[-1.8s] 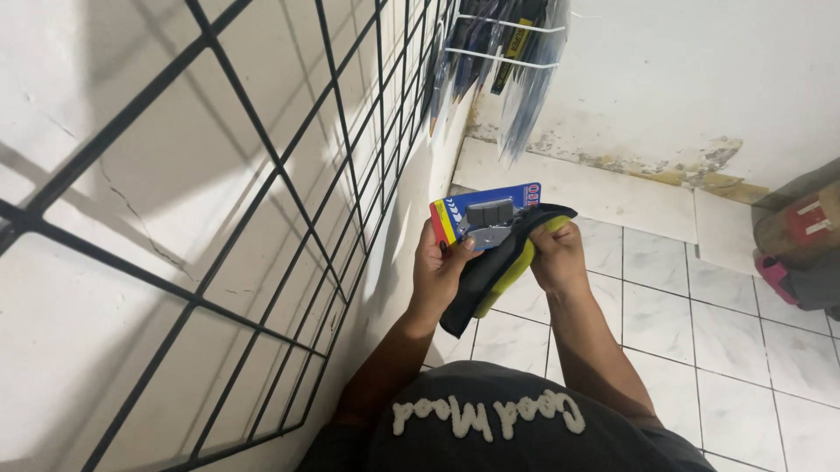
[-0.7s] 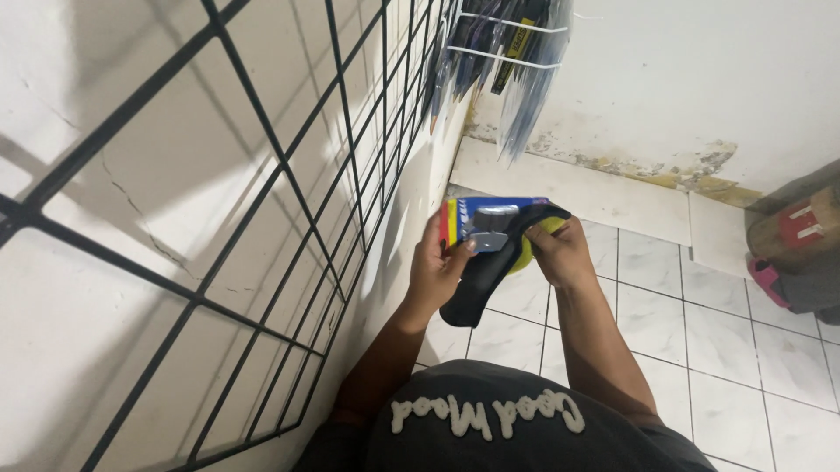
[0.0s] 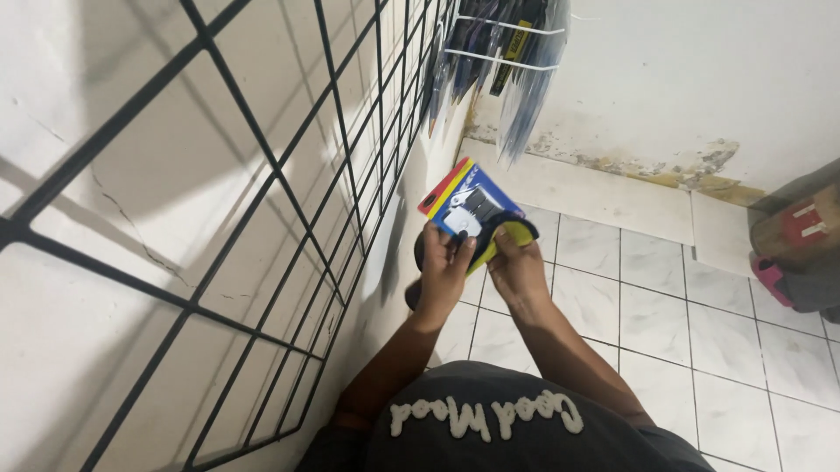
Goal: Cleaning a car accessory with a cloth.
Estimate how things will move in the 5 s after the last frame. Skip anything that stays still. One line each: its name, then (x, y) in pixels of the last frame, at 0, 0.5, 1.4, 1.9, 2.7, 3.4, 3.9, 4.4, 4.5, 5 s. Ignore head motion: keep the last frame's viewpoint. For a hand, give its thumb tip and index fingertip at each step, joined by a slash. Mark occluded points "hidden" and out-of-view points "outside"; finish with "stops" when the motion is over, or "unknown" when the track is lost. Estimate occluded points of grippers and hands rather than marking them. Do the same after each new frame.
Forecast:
blue brake pad blister pack: (471, 207) (475, 213) (494, 225) (476, 217) (498, 223) (499, 221) (500, 222) (501, 223) (504, 222) (496, 221)
yellow and black cloth: (491, 244) (487, 268) (495, 266) (487, 260) (497, 253) (503, 259) (500, 256) (502, 257) (502, 258) (496, 263)
left hand: (478, 242)/(454, 214) (469, 237)/(444, 195) (475, 241)/(457, 194) (458, 233)/(433, 188) (481, 244)/(478, 203) (475, 247)/(471, 203) (478, 246)/(476, 200) (477, 248)/(476, 204) (481, 250)/(481, 206) (473, 241)/(466, 194)
right hand: (498, 232)/(504, 227) (501, 236)/(507, 233) (511, 227)/(518, 225) (491, 244)/(497, 240) (497, 234)/(509, 220) (496, 236)/(510, 214) (500, 228)/(514, 208) (503, 229)/(517, 209) (509, 223)/(518, 207) (490, 248)/(520, 197)

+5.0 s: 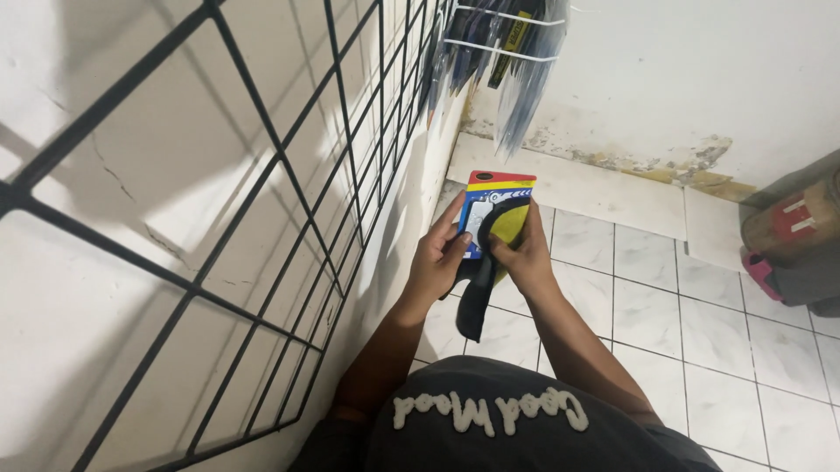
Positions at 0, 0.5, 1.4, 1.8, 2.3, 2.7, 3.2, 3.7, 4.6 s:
left hand: (470, 233)/(463, 186) (470, 233)/(458, 185) (475, 236)/(467, 191) (470, 235)/(453, 188) (475, 238)/(457, 190) (467, 231)/(450, 182) (479, 242)/(470, 197) (479, 246)/(476, 206) (467, 230)/(459, 190)
right hand: (487, 241)/(518, 189) (488, 237)/(523, 182) (491, 238)/(518, 182) (497, 245)/(498, 202) (492, 241)/(502, 218) (502, 224)/(506, 222) (500, 225)/(508, 218) (503, 218)/(514, 211) (504, 230)/(509, 227)

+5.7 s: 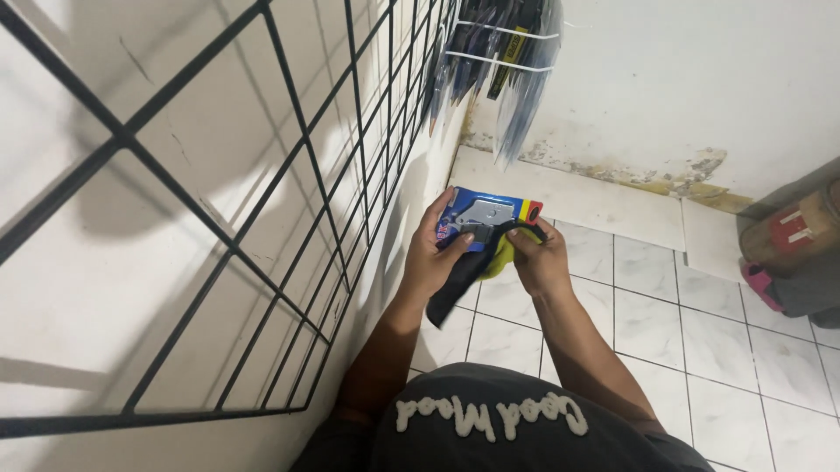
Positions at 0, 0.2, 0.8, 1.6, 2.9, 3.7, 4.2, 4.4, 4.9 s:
blue brake pad blister pack: (488, 219) (484, 217) (490, 209) (479, 218) (493, 245) (481, 238) stops
yellow and black cloth: (486, 261) (487, 272) (493, 255) (479, 265) (523, 284) (506, 262) (514, 245) stops
left hand: (474, 237)/(449, 187) (468, 236)/(437, 186) (475, 238)/(443, 189) (477, 240)/(463, 212) (480, 252)/(467, 196) (476, 248)/(456, 194) (479, 247)/(466, 206) (483, 249)/(473, 212) (474, 244)/(466, 209)
right hand: (506, 230)/(515, 220) (501, 235)/(508, 229) (518, 225)/(524, 220) (489, 247)/(500, 236) (531, 253)/(530, 234) (511, 229)/(517, 222) (501, 225)/(513, 205) (504, 225)/(517, 213) (502, 227)/(513, 217)

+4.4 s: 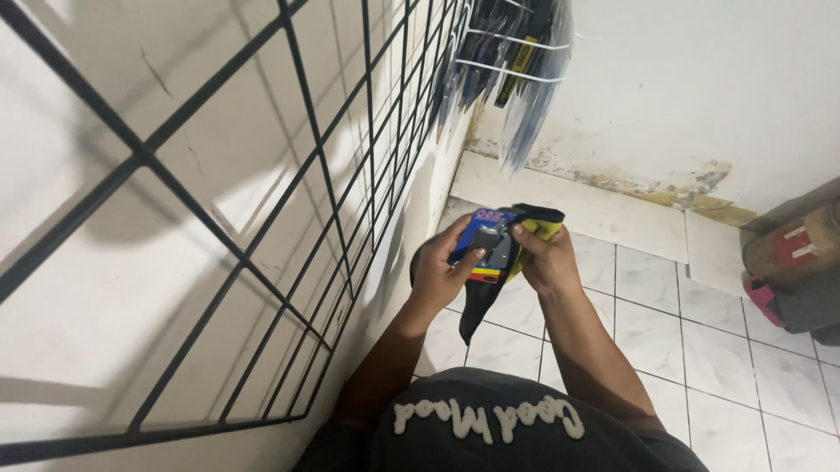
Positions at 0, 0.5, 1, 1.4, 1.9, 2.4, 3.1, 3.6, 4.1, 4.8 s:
blue brake pad blister pack: (487, 244) (482, 240) (484, 237) (462, 242) (461, 234) (458, 230) (456, 212) (466, 210) (456, 200) (477, 191)
yellow and black cloth: (516, 253) (516, 253) (558, 210) (487, 231) (489, 244) (486, 233) (485, 228) (498, 232) (475, 249) (487, 230)
left hand: (486, 251)/(477, 214) (477, 246)/(469, 210) (473, 241)/(464, 202) (476, 243)/(477, 222) (477, 238)/(476, 221) (470, 231)/(470, 214) (463, 221)/(462, 203) (463, 220)/(461, 200) (443, 211)/(435, 189) (461, 228)/(456, 194)
right hand: (507, 228)/(520, 216) (505, 229)/(516, 220) (643, 194)/(593, 163) (484, 234)/(481, 194) (483, 222)/(484, 209) (479, 204)/(485, 200) (483, 201)/(496, 197) (500, 204)/(513, 195) (469, 227)/(475, 219) (467, 222)/(490, 201)

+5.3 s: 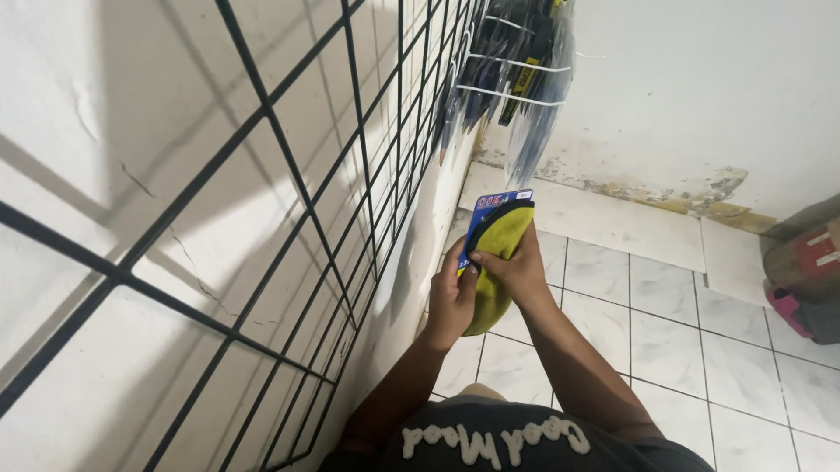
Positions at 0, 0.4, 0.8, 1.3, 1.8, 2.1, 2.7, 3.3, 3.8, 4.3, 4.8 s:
blue brake pad blister pack: (488, 223) (483, 225) (485, 227) (484, 228) (486, 233) (486, 229) (476, 224) (469, 230) (475, 236) (471, 230) (472, 223)
left hand: (474, 269)/(471, 235) (476, 269)/(474, 240) (473, 270)/(474, 247) (475, 273)/(476, 253) (480, 271)/(482, 250) (476, 270)/(476, 249) (465, 263)/(456, 231) (463, 263)/(441, 219) (469, 266)/(452, 225) (463, 263)/(442, 223) (461, 258)/(443, 219)
right hand: (468, 257)/(499, 221) (475, 256)/(500, 224) (486, 246)/(501, 229) (475, 251)/(499, 225) (486, 242)/(504, 225) (495, 230)/(500, 228) (485, 233)/(492, 230) (484, 235)/(496, 227) (497, 233)/(507, 221) (482, 246)/(494, 235) (480, 238)/(491, 231)

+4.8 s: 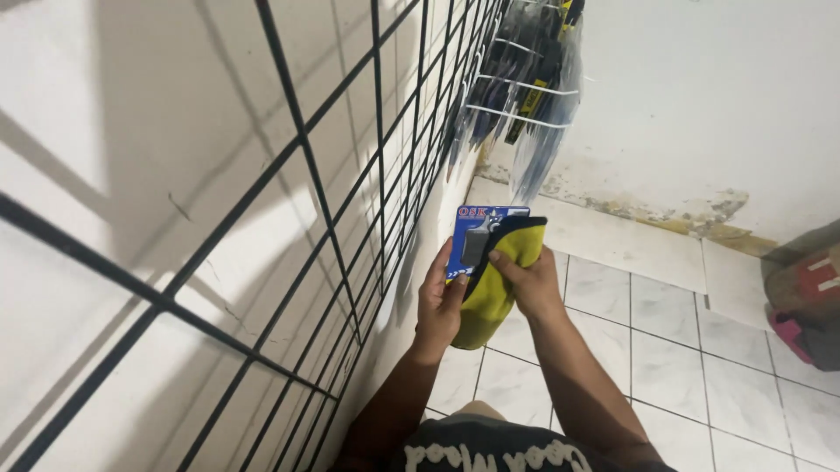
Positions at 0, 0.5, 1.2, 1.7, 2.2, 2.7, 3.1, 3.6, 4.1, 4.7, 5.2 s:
blue brake pad blister pack: (478, 241) (478, 240) (481, 257) (484, 261) (489, 263) (488, 263) (485, 259) (491, 254) (478, 265) (487, 276) (484, 276)
yellow and black cloth: (496, 279) (501, 266) (514, 270) (516, 275) (519, 277) (520, 277) (515, 284) (521, 285) (514, 290) (520, 286) (512, 300)
left hand: (467, 277)/(449, 237) (465, 270)/(450, 236) (472, 285)/(459, 251) (472, 290)/(459, 255) (478, 294)/(468, 258) (476, 292)/(465, 254) (466, 288)/(453, 250) (463, 284)/(433, 249) (477, 287)/(442, 245) (490, 297)/(462, 251) (488, 296)/(460, 252)
right hand: (485, 256)/(497, 249) (513, 229)/(521, 232) (516, 244)/(521, 230) (520, 247)/(525, 236) (525, 237)/(528, 231) (540, 230)/(534, 231) (532, 250)/(528, 247) (534, 245)/(536, 240) (522, 260)/(530, 252) (522, 259)/(527, 258) (518, 263)/(522, 259)

